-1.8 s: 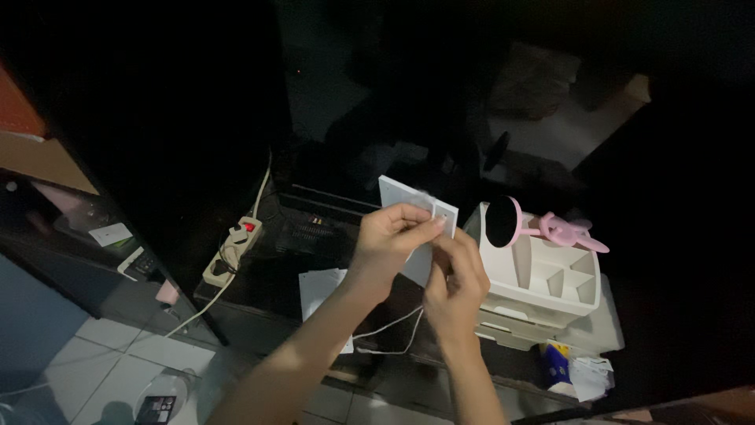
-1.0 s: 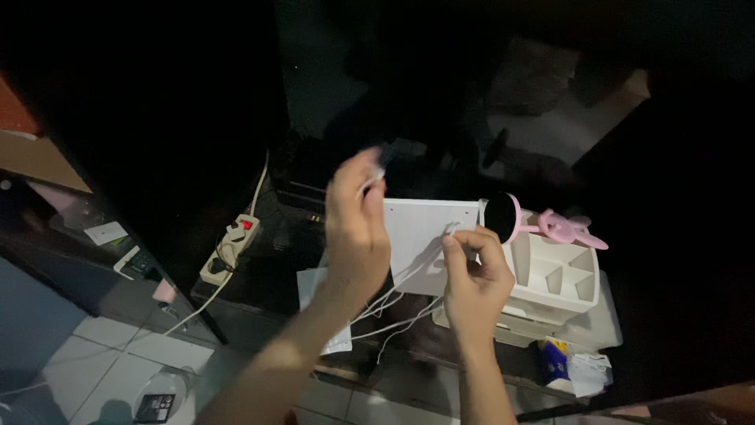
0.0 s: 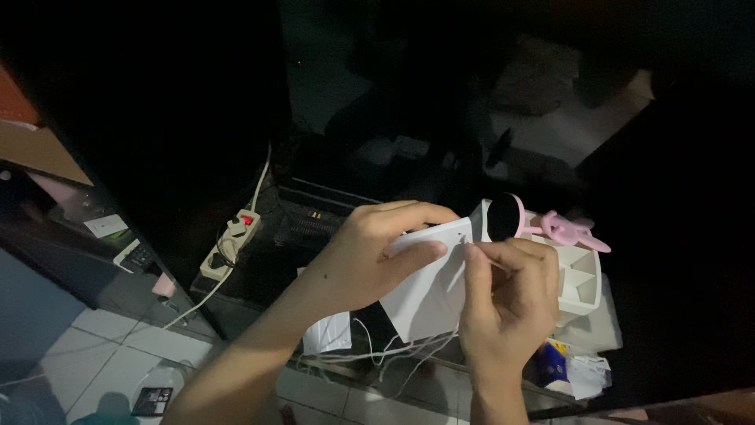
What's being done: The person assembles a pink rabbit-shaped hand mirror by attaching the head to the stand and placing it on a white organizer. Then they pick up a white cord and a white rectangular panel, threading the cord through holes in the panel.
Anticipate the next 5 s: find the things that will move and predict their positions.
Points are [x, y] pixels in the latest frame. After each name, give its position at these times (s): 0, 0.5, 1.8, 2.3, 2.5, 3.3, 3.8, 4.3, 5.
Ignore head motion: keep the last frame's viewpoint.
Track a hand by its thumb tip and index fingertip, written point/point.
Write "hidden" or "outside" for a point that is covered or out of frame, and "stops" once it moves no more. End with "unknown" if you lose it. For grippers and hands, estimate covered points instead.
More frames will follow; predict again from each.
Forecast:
white rectangular panel: [425, 281] [433, 271] [419, 265] [425, 265] stops
white cord: [407, 347] [409, 346] [408, 337] [414, 338] stops
left hand: [446, 251]/[456, 225] [452, 239]/[461, 216] [428, 222]/[427, 211] [435, 224]/[442, 213] [434, 228]/[441, 214] [435, 226]/[438, 213] [438, 228]/[438, 219] [433, 224]/[437, 209] [433, 227]/[432, 217]
right hand: [472, 247]/[480, 243] [465, 238]/[476, 236] [439, 222]/[445, 221] [449, 225]/[452, 226] [445, 230]/[446, 224] [446, 228]/[451, 226] [442, 230]/[448, 229] [444, 228]/[449, 226] [442, 231]/[442, 225]

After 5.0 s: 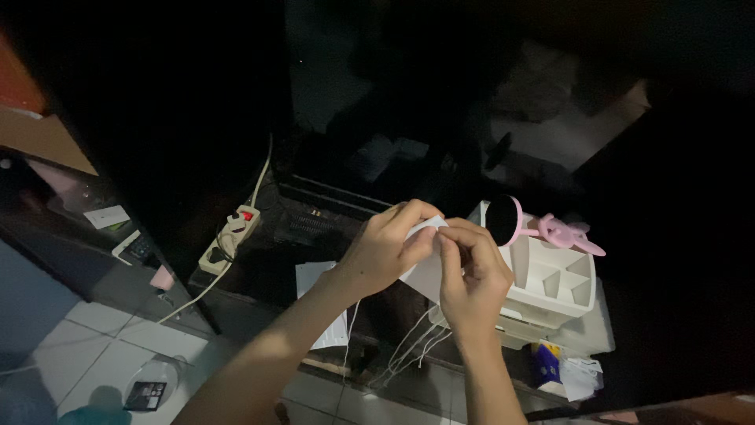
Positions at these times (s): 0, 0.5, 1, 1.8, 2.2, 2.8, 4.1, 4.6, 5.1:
white rectangular panel: [426, 268] [426, 270] [438, 309] [435, 321] [441, 324] [427, 311] [408, 283] [420, 273] [422, 279]
white cord: [418, 338] [422, 340] [365, 348] [356, 361] [372, 363] [359, 375] [352, 335] [349, 320] [357, 348]
left hand: [434, 230]/[434, 221] [433, 232]/[432, 222] [466, 251]/[474, 246] [469, 272]/[467, 262] [470, 271]/[464, 258] [455, 241]/[452, 241] [411, 174]/[395, 161] [390, 224]/[396, 210] [415, 231]/[417, 218]
right hand: [444, 235]/[444, 229] [439, 237]/[449, 228] [465, 250]/[477, 249] [460, 253]/[473, 265] [464, 245]/[474, 259] [463, 254]/[474, 249] [450, 257]/[457, 237] [472, 268]/[475, 245] [473, 287]/[479, 263]

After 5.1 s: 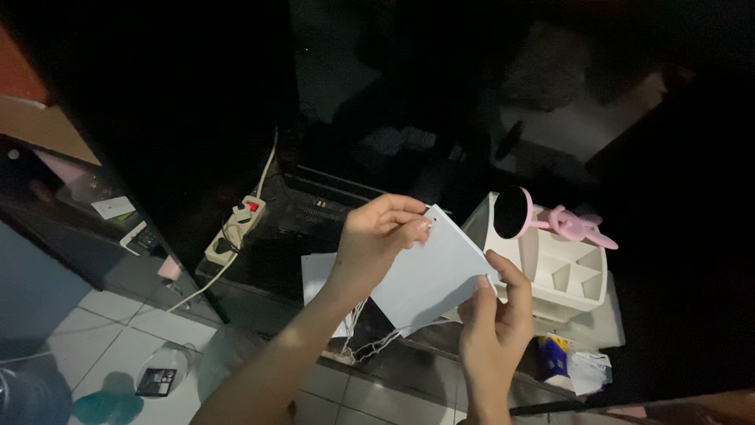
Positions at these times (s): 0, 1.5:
white cord: [363, 340] [384, 344]

